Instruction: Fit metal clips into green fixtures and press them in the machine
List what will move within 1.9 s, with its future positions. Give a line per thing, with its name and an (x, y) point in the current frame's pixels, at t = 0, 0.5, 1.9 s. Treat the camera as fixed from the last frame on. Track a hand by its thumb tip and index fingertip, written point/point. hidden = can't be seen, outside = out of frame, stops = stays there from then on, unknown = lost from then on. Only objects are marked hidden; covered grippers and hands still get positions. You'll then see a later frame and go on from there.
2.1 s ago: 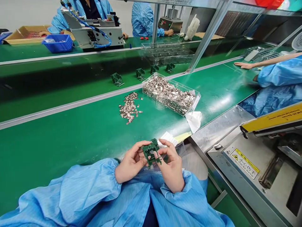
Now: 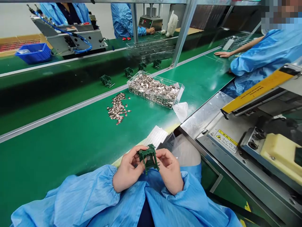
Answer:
green plastic fixture: (149, 158) (161, 126) (156, 139)
white sticker sheet: (156, 137) (160, 144) hidden
left hand: (148, 158)/(147, 149) (165, 130)/(160, 122) (153, 141)/(153, 134)
right hand: (155, 155)/(156, 157) (160, 142)/(159, 151) (156, 139)/(156, 143)

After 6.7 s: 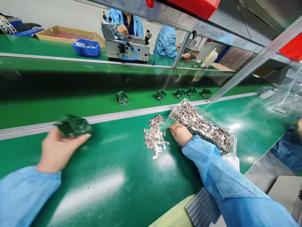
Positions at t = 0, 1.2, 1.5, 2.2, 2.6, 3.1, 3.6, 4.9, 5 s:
green plastic fixture: (74, 127) (165, 176) (171, 185) (168, 188) (166, 190) (188, 209) (220, 197) (229, 209) (229, 209)
white sticker sheet: (203, 208) (203, 208) (203, 208) (203, 208) (203, 208) (214, 225) (206, 216) hidden hidden
small metal clip: hidden (188, 179) (177, 189) hidden hidden hidden hidden hidden hidden
left hand: (103, 137)/(85, 133) (172, 189)/(160, 165) (177, 200)/(167, 174) (171, 191)/(164, 176) (169, 190)/(163, 176) (200, 221)/(183, 192) (230, 206)/(213, 184) (225, 213)/(222, 196) (225, 214)/(223, 197)
right hand: (170, 130)/(168, 130) (190, 176)/(190, 170) (177, 187)/(179, 182) (173, 188)/(176, 184) (173, 193)/(181, 193) outside (216, 220)/(203, 224) (232, 211)/(232, 220) (232, 209)/(234, 217)

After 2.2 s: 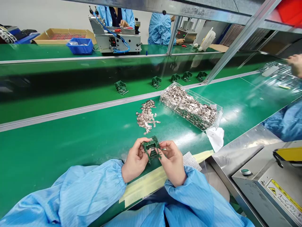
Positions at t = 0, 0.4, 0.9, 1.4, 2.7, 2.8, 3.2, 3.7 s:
green plastic fixture: (152, 149) (151, 150) (164, 158) (197, 154) (201, 161) (202, 161) (202, 163) hidden
white sticker sheet: (191, 162) (191, 162) (190, 173) (189, 173) hidden hidden (192, 183) hidden
left hand: (153, 150)/(150, 142) (153, 150)/(149, 143) (171, 163)/(162, 149) (202, 159)/(192, 147) (198, 164)/(197, 153) (198, 164)/(198, 154) (204, 168)/(202, 156) outside
right hand: (156, 149)/(160, 147) (155, 150)/(163, 152) (203, 178)/(200, 176) (194, 173)/(185, 178) (202, 161)/(203, 168) (203, 160)/(205, 166) (213, 177)/(222, 156) unknown

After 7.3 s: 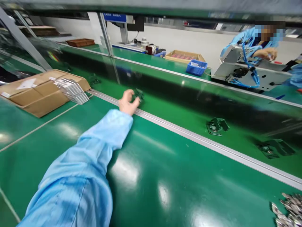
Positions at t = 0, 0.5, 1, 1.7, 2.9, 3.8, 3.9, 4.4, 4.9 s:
green plastic fixture: (137, 96) (216, 223) outside hidden hidden hidden hidden hidden hidden
left hand: (136, 99)/(133, 93) outside/(215, 212) outside unknown

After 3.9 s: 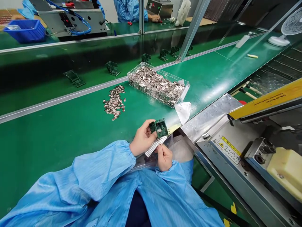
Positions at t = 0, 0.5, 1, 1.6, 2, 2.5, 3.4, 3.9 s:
green plastic fixture: (159, 129) (160, 132) (157, 130) (162, 134) (160, 132) (161, 132) (165, 142) outside
left hand: (161, 133)/(157, 122) (159, 135)/(159, 126) (157, 133)/(156, 124) (157, 138)/(160, 128) (156, 136)/(157, 126) (155, 136)/(157, 127) (160, 142)/(161, 133) (297, 199)/outside
right hand: (157, 146)/(155, 154) (168, 146)/(167, 156) (165, 142)/(159, 141) (161, 135)/(160, 137) (160, 134)/(159, 134) (158, 133)/(160, 131) (165, 153)/(174, 130) unknown

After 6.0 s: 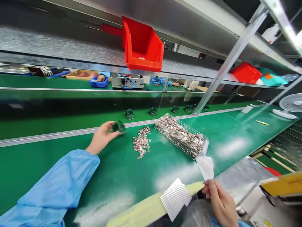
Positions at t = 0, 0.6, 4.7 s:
green plastic fixture: (118, 127) (96, 115) (94, 122)
left hand: (119, 133)/(115, 124) (98, 116)/(94, 108) unknown
right hand: (208, 183)/(203, 188) (185, 156)/(189, 163) outside

